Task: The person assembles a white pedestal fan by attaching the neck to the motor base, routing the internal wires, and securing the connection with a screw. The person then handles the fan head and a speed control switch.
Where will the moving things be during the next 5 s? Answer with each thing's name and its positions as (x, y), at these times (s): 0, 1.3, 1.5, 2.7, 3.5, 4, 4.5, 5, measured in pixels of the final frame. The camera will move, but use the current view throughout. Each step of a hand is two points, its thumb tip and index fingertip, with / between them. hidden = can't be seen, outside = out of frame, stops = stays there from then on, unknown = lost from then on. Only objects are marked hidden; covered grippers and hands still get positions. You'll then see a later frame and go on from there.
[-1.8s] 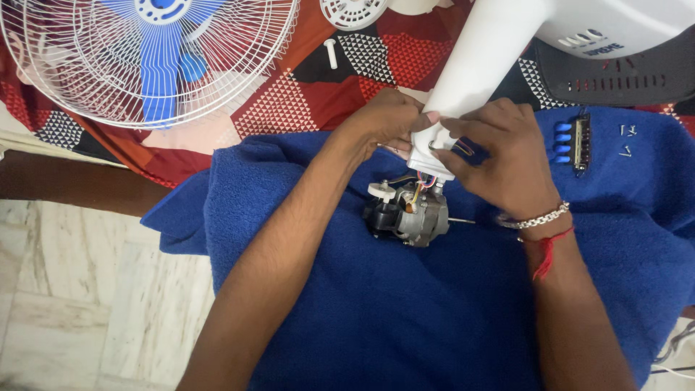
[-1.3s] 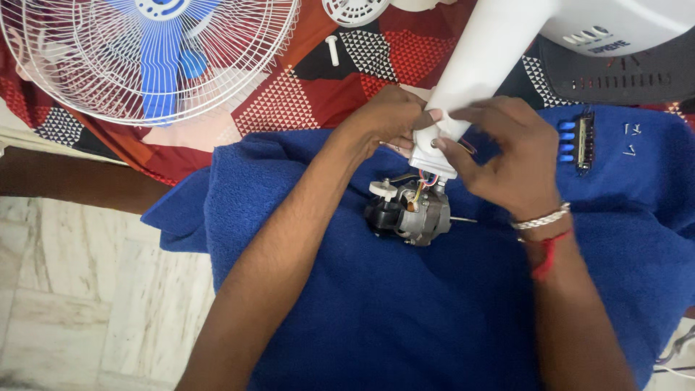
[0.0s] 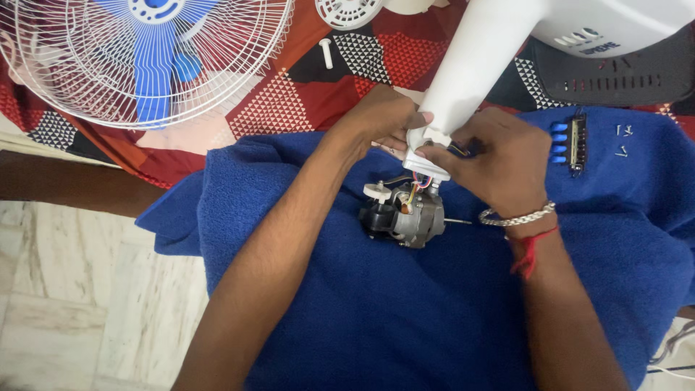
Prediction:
left hand: (430, 115)/(423, 121) (429, 112)/(430, 117) (427, 110)/(426, 112) (425, 110)/(431, 107) (428, 111)/(432, 113) (428, 111)/(427, 112) (427, 112)/(429, 116) (451, 85)/(445, 101)
right hand: (426, 146)/(457, 135) (428, 125)/(450, 144) (443, 151)/(449, 128) (425, 137)/(454, 149) (434, 159)/(435, 117) (425, 157)/(446, 120) (428, 148)/(438, 124) (424, 150)/(441, 116)

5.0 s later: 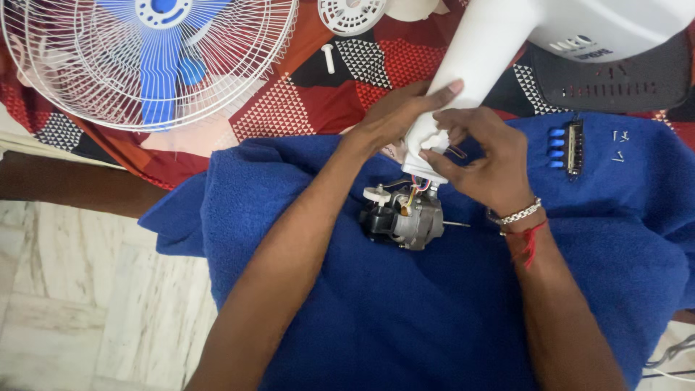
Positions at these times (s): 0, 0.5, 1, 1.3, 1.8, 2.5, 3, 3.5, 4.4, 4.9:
white fan stand with motor: (486, 52) (487, 49) (462, 48) (470, 49) (474, 51) (472, 51) (472, 54) (475, 53) (477, 55) (478, 44)
left hand: (452, 91)/(446, 107) (457, 92)/(473, 109) (462, 99)/(465, 104) (465, 97)/(472, 102) (469, 88)/(475, 105) (459, 80)/(473, 102) (453, 74)/(473, 92) (455, 72)/(476, 91) (428, 53)/(483, 71) (455, 191)/(414, 139)
right hand: (426, 153)/(442, 120) (422, 145)/(440, 126) (425, 151)/(430, 128) (436, 166)/(436, 132) (430, 161)/(445, 136) (426, 150)/(459, 138) (426, 146)/(458, 150) (429, 141)/(459, 155) (512, 129)/(511, 88) (478, 106)/(456, 53)

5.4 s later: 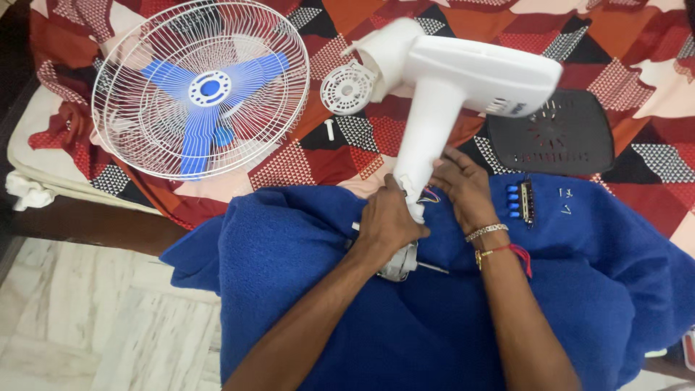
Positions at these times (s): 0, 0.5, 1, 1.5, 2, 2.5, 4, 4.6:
white fan stand with motor: (437, 119) (540, 111) (617, 118) (569, 166) (482, 176) (477, 163) (469, 85) (469, 90)
white plastic tightening knob: (407, 182) (449, 154) (508, 94) (485, 97) hidden hidden hidden hidden
left hand: (426, 233)/(393, 184) (426, 204)/(435, 137) (478, 123)/(528, 56) (468, 124)/(507, 66) (454, 134)/(465, 125) (463, 76)/(486, 69) (452, 118)/(410, 74) (444, 115)/(411, 74)
right hand: (439, 163)/(438, 150) (522, 131)/(514, 122) (592, 121)/(631, 104) (494, 154)/(528, 134) (484, 175)/(506, 154) (480, 153)/(493, 132) (543, 120)/(604, 90) (475, 103)/(500, 63)

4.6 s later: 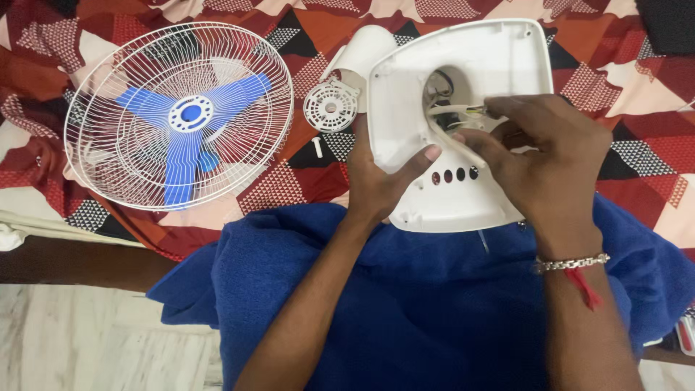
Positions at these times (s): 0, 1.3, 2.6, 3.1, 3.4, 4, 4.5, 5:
white fan stand with motor: (458, 125) (447, 103) (452, 103) (452, 106) (450, 107) (456, 113) stops
speed switch with blue buttons: hidden hidden (589, 171) (508, 174) (467, 172) (462, 166) (462, 169) (497, 162)
left hand: (435, 149)/(398, 108) (390, 114)/(371, 78) (396, 158)/(367, 107) (431, 180)/(406, 128) (452, 202)/(425, 144) (458, 187)/(440, 160) (450, 184)/(435, 159) (441, 177)/(422, 138)
right hand: (466, 138)/(488, 101) (448, 105)/(491, 40) (624, 183)/(621, 168) (535, 184)/(555, 156) (501, 178)/(535, 145) (487, 170)/(535, 145) (482, 176)/(541, 147) (510, 170)/(535, 161)

